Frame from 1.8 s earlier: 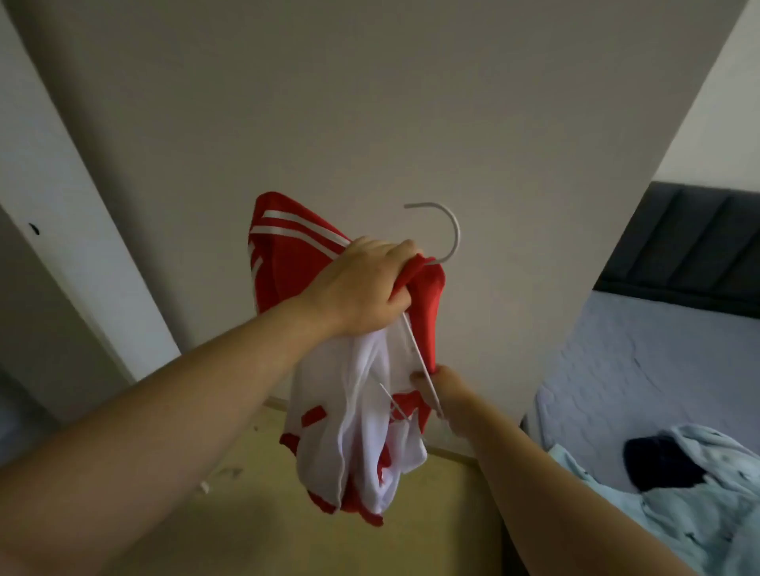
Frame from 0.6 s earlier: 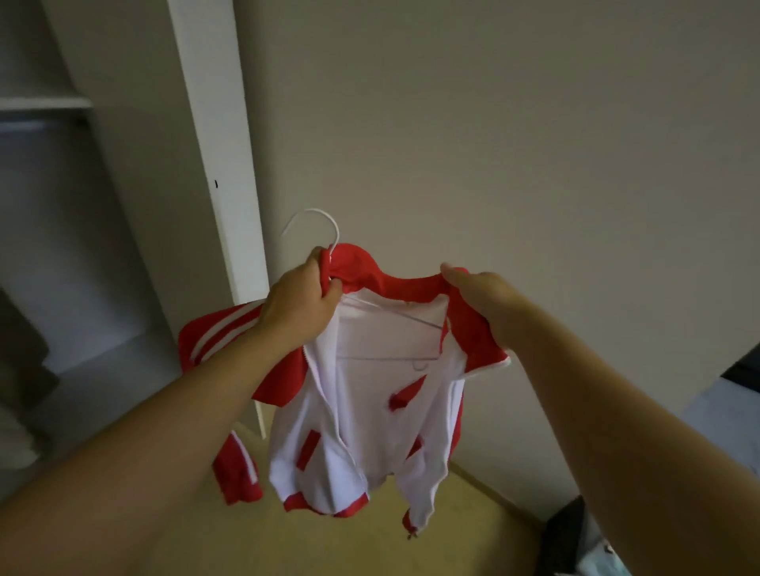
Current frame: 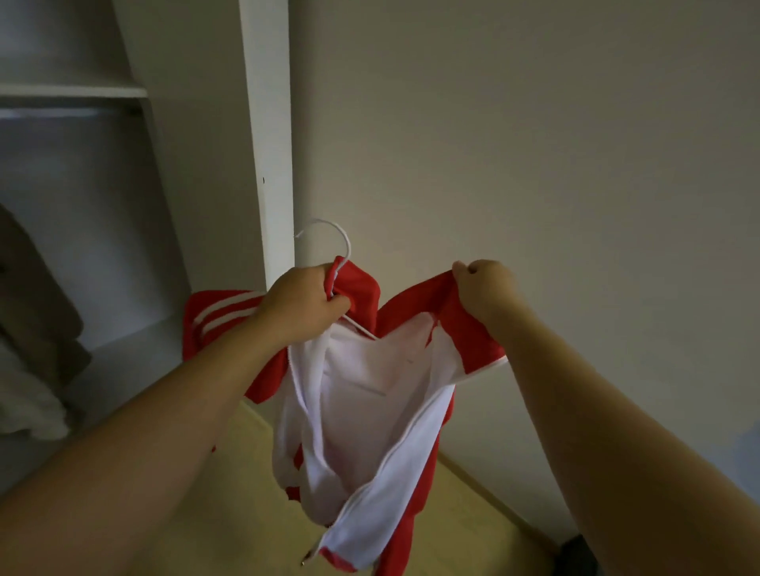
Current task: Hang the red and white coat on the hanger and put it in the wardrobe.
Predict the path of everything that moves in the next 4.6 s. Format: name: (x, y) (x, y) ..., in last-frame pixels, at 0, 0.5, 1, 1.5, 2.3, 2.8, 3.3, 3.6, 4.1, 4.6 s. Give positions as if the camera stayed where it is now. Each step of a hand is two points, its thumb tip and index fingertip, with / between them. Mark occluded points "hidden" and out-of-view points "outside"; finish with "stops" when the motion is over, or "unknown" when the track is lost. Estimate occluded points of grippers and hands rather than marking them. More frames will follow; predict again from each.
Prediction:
red and white jacket: (362, 404) (345, 401) (325, 389) (203, 371) (116, 257) (93, 228) (112, 231) (120, 223) (119, 234) (115, 232)
white wire hanger: (336, 273) (322, 266) (280, 255) (184, 234) (82, 169) (73, 149) (83, 133) (77, 134) (70, 145) hidden
left hand: (341, 297)/(326, 300) (333, 285)/(340, 283) (295, 272)/(290, 280) (166, 298)/(173, 286) (84, 205)/(85, 208) (56, 173)/(57, 172) (78, 161)/(65, 144) (79, 158)/(59, 144) (80, 180)/(49, 157) (102, 270)/(97, 269)
right hand: (459, 260)/(458, 290) (386, 291)/(379, 307) (327, 303)/(336, 308) (218, 272)/(227, 286) (114, 194)/(123, 205) (93, 165)/(102, 177) (101, 153)/(115, 161) (101, 150)/(111, 155) (100, 167)/(107, 156) (118, 283)/(114, 280)

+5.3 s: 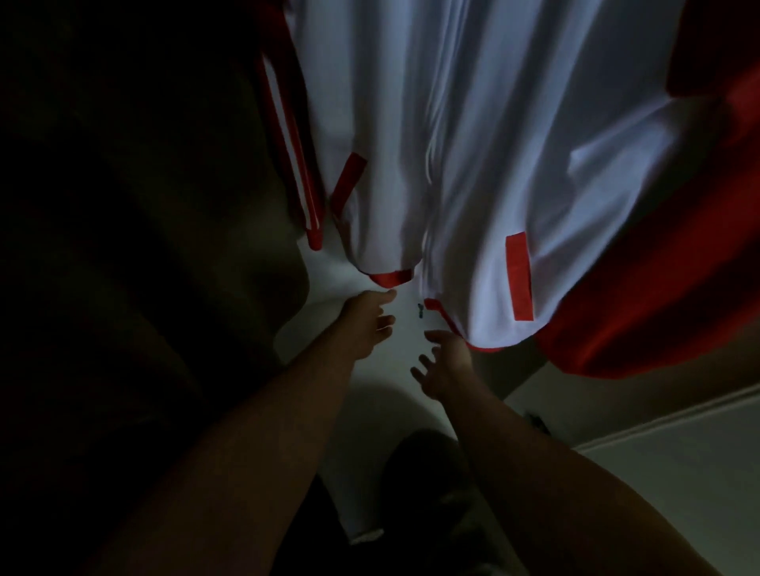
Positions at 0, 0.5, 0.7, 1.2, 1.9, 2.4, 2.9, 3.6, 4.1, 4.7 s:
red and white jacket: (475, 143) (453, 172) (456, 186) (439, 202) (428, 209) (419, 217) (411, 220) (412, 219) (414, 213) (420, 207)
left hand: (396, 295)/(392, 299) (390, 289)/(395, 280) (385, 322)/(383, 322) (375, 356)/(369, 356) (377, 378)/(370, 385) (369, 373)/(364, 371) (366, 361)/(359, 362) (374, 366)/(360, 369) (377, 374)/(360, 373) (378, 363)/(370, 346)
right hand: (419, 341)/(436, 333) (419, 320)/(420, 320) (408, 345)/(409, 344) (392, 384)/(390, 382) (398, 413)/(400, 411) (381, 405)/(382, 401) (370, 385)/(374, 377) (368, 382)/(372, 380) (372, 382)/(380, 382) (379, 372)/(376, 389)

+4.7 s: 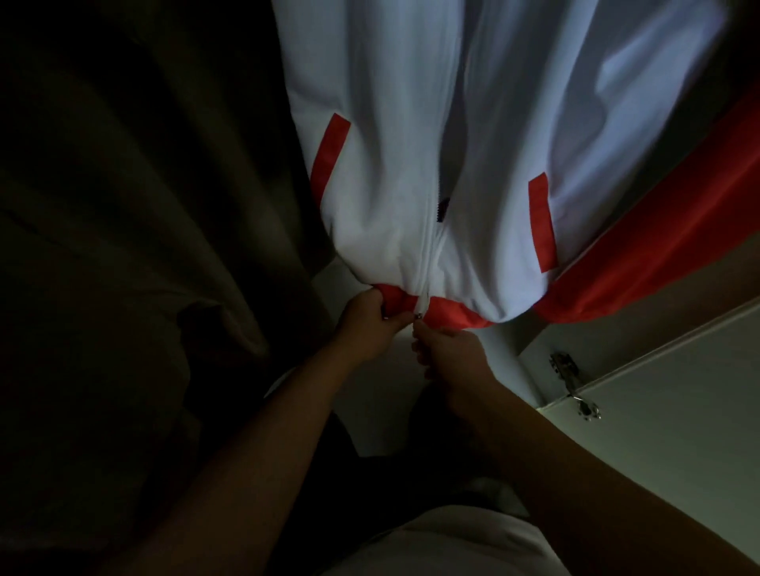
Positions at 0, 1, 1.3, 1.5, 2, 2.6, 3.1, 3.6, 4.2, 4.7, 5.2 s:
red and white jacket: (451, 154) (495, 50) (505, 16) outside outside outside outside outside outside outside outside
left hand: (413, 314)/(404, 300) (439, 260)/(425, 269) (445, 216)/(435, 227) (459, 172)/(450, 162) (486, 84)/(465, 99) outside outside unknown
right hand: (415, 321)/(413, 337) (439, 206)/(429, 219) (450, 138)/(442, 161) (454, 122)/(443, 151) outside outside unknown

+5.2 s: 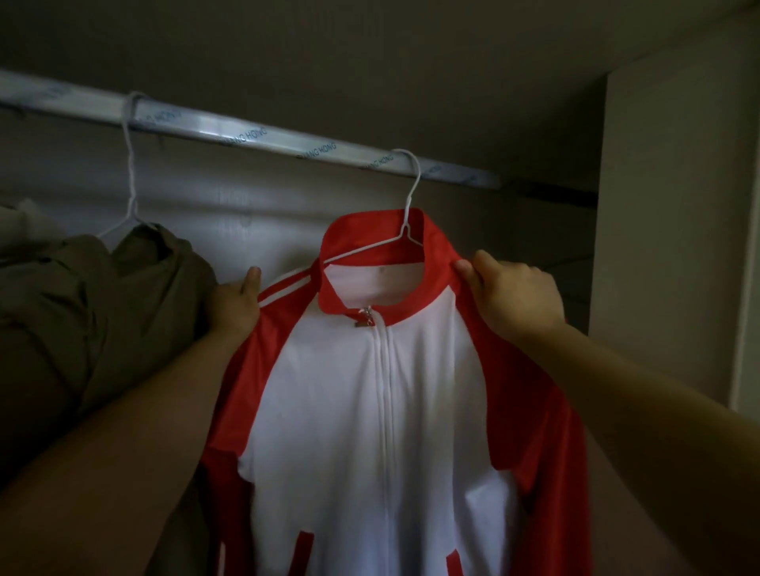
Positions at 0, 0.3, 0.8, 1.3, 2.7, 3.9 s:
red and white jacket: (392, 410) (396, 403) (392, 398) (388, 406) (450, 450) (446, 464)
white wire hanger: (406, 226) (406, 226) (406, 226) (406, 226) (419, 215) (405, 207)
left hand: (254, 265)/(251, 307) (298, 277)/(299, 270) (304, 266)/(306, 292) (247, 276)/(260, 319) (446, 241)/(433, 257) (407, 221)/(407, 221)
right hand: (459, 261)/(478, 279) (463, 262)/(476, 277) (468, 246)/(477, 277) (469, 248)/(476, 277) (528, 333)/(551, 309) (507, 323)/(515, 356)

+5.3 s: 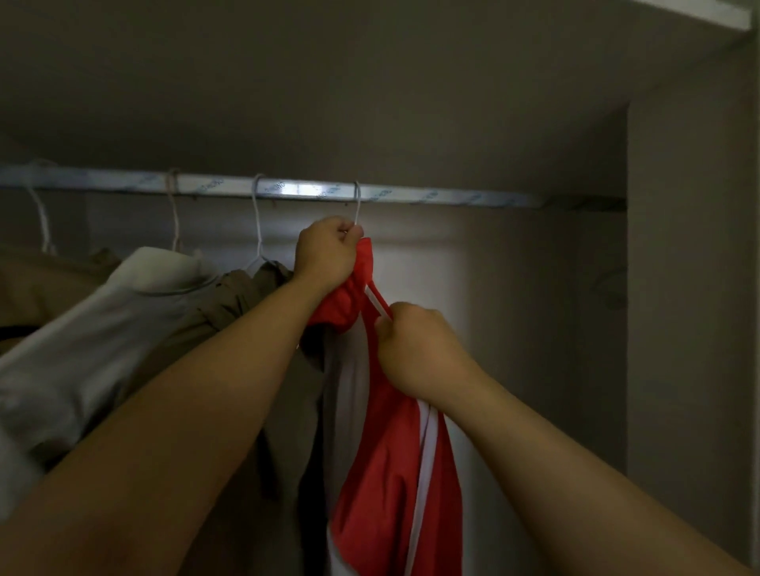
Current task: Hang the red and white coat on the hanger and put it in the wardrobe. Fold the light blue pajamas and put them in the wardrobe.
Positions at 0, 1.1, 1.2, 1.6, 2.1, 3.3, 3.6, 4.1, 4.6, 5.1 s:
red and white jacket: (380, 439) (462, 70) (462, 70) hidden hidden hidden hidden hidden hidden hidden

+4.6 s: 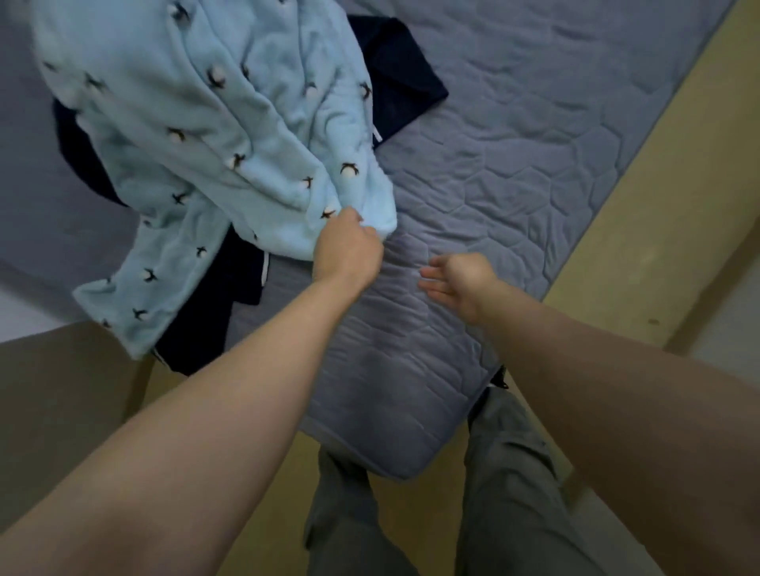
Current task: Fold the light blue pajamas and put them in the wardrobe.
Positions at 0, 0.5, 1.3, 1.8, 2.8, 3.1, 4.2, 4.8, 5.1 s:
light blue patterned pajama pants: (243, 137) (166, 130) hidden hidden hidden hidden hidden hidden hidden
right hand: (440, 264)/(430, 268) (320, 368)/(364, 212) unknown

